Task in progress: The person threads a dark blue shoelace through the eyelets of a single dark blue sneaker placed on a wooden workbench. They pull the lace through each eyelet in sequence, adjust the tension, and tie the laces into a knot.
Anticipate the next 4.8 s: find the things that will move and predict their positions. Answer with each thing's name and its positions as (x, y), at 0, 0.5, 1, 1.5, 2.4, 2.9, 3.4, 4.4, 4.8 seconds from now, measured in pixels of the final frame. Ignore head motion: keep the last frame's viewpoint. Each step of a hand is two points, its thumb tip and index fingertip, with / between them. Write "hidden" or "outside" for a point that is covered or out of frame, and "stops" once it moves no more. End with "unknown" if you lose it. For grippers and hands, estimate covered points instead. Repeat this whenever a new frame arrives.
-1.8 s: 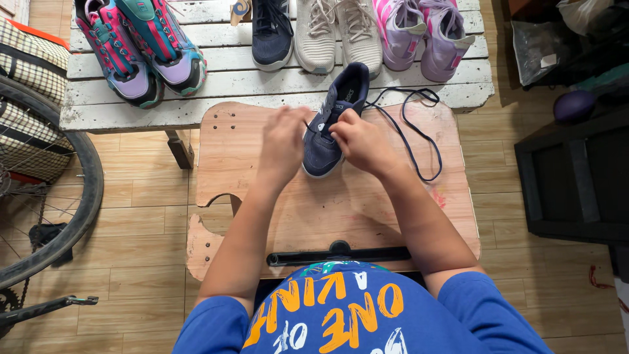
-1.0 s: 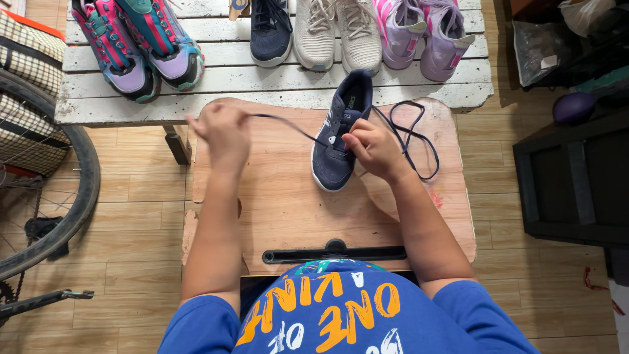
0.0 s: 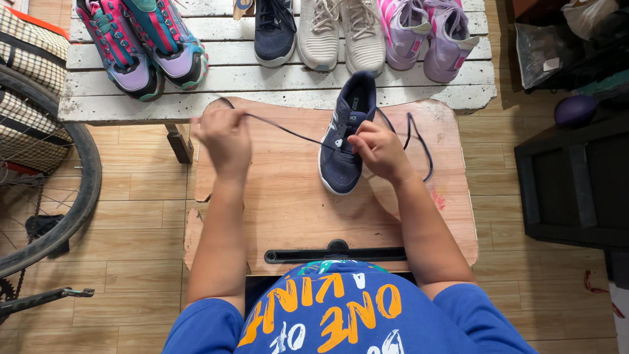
dark blue sneaker: (347, 133) (347, 131) (347, 126) (347, 125) (337, 120) (303, 129) stops
dark blue shoelace: (324, 144) (393, 131) (389, 125) (386, 123) (367, 102) (362, 138) (336, 134) (351, 148) (340, 146)
left hand: (249, 114)/(249, 115) (324, 143)/(321, 152) (319, 134)/(317, 139) (315, 132)/(315, 138) (302, 110)/(310, 111) (343, 127)/(339, 111) (330, 117)/(339, 113) (335, 163)/(334, 163) (296, 156)/(293, 161)
right hand: (353, 138)/(357, 150) (363, 150)/(362, 163) (356, 146)/(359, 148) (366, 145)/(368, 150) (434, 87)/(421, 98) (383, 116)/(375, 128) (348, 148)/(338, 150) (383, 128)/(379, 129) (402, 123)/(397, 125)

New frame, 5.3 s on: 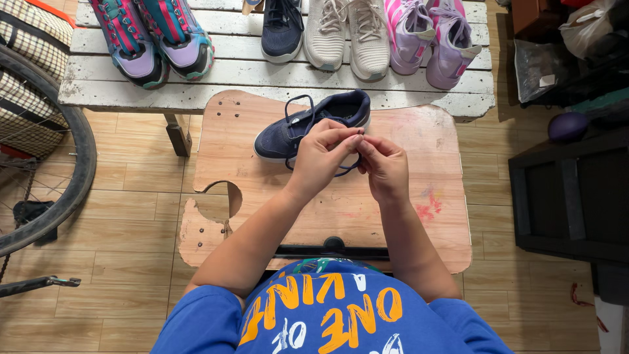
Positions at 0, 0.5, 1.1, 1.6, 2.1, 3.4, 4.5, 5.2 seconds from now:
dark blue sneaker: (310, 125) (310, 125) (310, 125) (310, 125) (310, 125) (333, 151) (332, 110) (337, 117)
dark blue shoelace: (349, 157) (352, 158) (355, 158) (354, 155) (367, 145) (377, 141) (370, 130) (364, 104)
left hand: (357, 140)/(358, 130) (352, 144)/(358, 139) (355, 147)/(358, 143) (358, 147)/(366, 145) (346, 155)/(344, 165) (351, 149)/(342, 157) (345, 129)/(342, 135) (356, 97)/(355, 109)
right hand: (364, 139)/(358, 138) (364, 142)/(369, 135) (363, 144)/(358, 136) (365, 143)/(362, 138) (426, 116)/(419, 123) (415, 121)/(420, 139) (312, 149)/(344, 121) (336, 145)/(342, 129)

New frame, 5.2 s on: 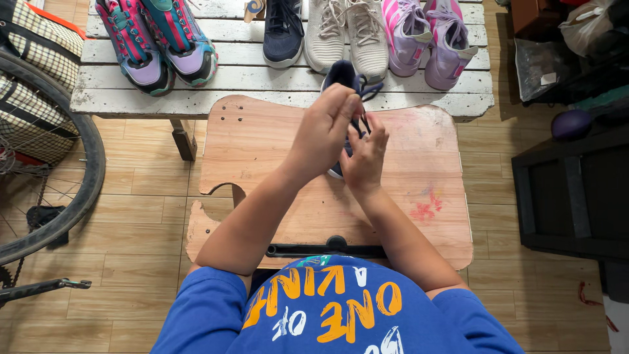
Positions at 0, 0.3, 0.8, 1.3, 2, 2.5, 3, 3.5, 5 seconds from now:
dark blue sneaker: (340, 118) (341, 102) (346, 99) (347, 102) (348, 102) (349, 111) (348, 112) (345, 113) (343, 122)
dark blue shoelace: (365, 103) (381, 94) (391, 92) (399, 97) (393, 95) (385, 95) (396, 94) (395, 91) (336, 136)
left hand: (357, 97)/(356, 108) (376, 95)/(375, 106) (386, 96)/(385, 107) (391, 99)/(389, 109) (386, 93)/(387, 103) (384, 88)/(385, 101) (389, 93)/(389, 103) (387, 91)/(391, 101) (259, 52)/(268, 30)
right hand: (339, 145)/(345, 130) (341, 143)/(358, 132) (340, 141)/(346, 134) (330, 144)/(342, 129) (338, 149)/(362, 133) (364, 133)/(365, 134) (341, 141)/(344, 126) (342, 149)/(348, 126) (417, 116)/(416, 107)

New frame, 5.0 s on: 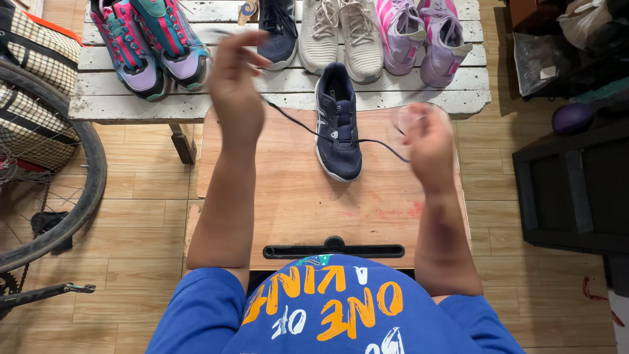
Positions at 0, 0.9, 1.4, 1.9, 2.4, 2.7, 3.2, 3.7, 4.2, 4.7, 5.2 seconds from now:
dark blue shoelace: (329, 138) (343, 141) (342, 141) (349, 142) (352, 141) (352, 142) (345, 142) (343, 145) (338, 152) (342, 144) (348, 138)
left hand: (249, 56)/(257, 34) (335, 139)/(330, 148) (329, 139)/(326, 140) (335, 140)/(333, 134) (347, 142)/(346, 138) (348, 142)/(340, 140) (337, 136)/(325, 139) (335, 142)/(328, 144) (332, 150)/(319, 147) (339, 135)/(331, 135) (345, 139)/(341, 140)
right hand: (410, 115)/(409, 106) (357, 137)/(360, 145) (363, 137)/(364, 143) (359, 144)/(360, 138) (357, 140)/(360, 142) (356, 142)/(361, 146) (360, 140)/(359, 146) (351, 146)/(354, 151) (355, 150)/(357, 160) (363, 132)/(364, 129) (353, 143)/(351, 142)

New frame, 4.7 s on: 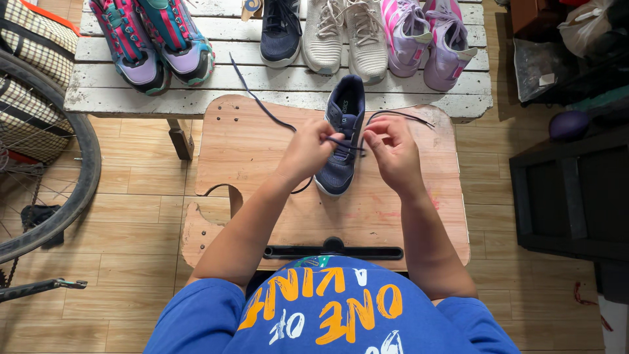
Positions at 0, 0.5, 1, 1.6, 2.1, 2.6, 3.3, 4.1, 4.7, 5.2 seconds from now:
dark blue shoelace: (346, 146) (352, 139) (363, 157) (369, 152) (366, 172) (342, 150) (338, 148) (338, 144) (308, 129) (300, 122)
left hand: (342, 136)/(335, 136) (349, 140)/(345, 141) (349, 121)/(365, 133) (365, 157)/(367, 167) (346, 148)/(337, 142) (330, 143)/(327, 144) (332, 148)/(330, 144) (335, 146)/(333, 144) (261, 96)/(258, 89) (315, 133)/(311, 132)
right hand: (368, 134)/(368, 131) (356, 144)/(354, 143) (375, 157)/(356, 158) (373, 141)/(364, 127) (375, 137)/(367, 114) (343, 146)/(345, 145) (340, 145)/(341, 144) (343, 140)/(341, 138) (363, 146)/(349, 143) (371, 145)/(356, 146)

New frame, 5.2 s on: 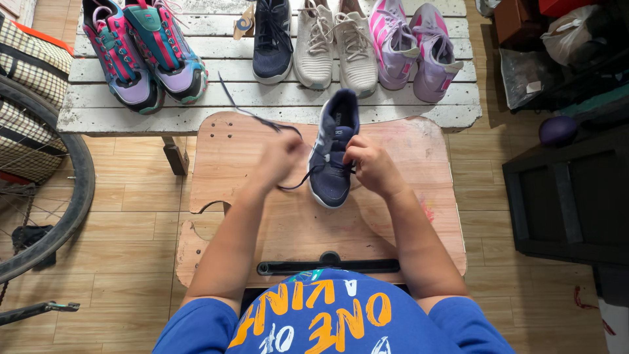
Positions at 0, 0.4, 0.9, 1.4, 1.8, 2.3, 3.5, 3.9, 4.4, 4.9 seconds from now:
dark blue shoelace: (290, 138) (295, 133) (291, 136) (285, 123) (282, 119) (291, 128) (297, 129) (297, 145) (297, 130) (297, 133)
left hand: (306, 148)/(302, 147) (298, 144)/(302, 125) (276, 126)/(269, 128) (318, 163)/(315, 159) (309, 153)/(316, 144) (323, 160)/(322, 156) (317, 160)/(318, 160) (291, 148)/(291, 145) (321, 156)/(327, 146) (322, 154)/(313, 158)
right hand: (360, 159)/(345, 160) (358, 154)/(340, 146) (362, 158)/(345, 152) (357, 158)/(340, 153) (353, 162)/(338, 155) (334, 165)/(339, 161) (337, 169)/(340, 163) (351, 162)/(339, 151) (329, 165)/(334, 161) (333, 159)/(335, 158)

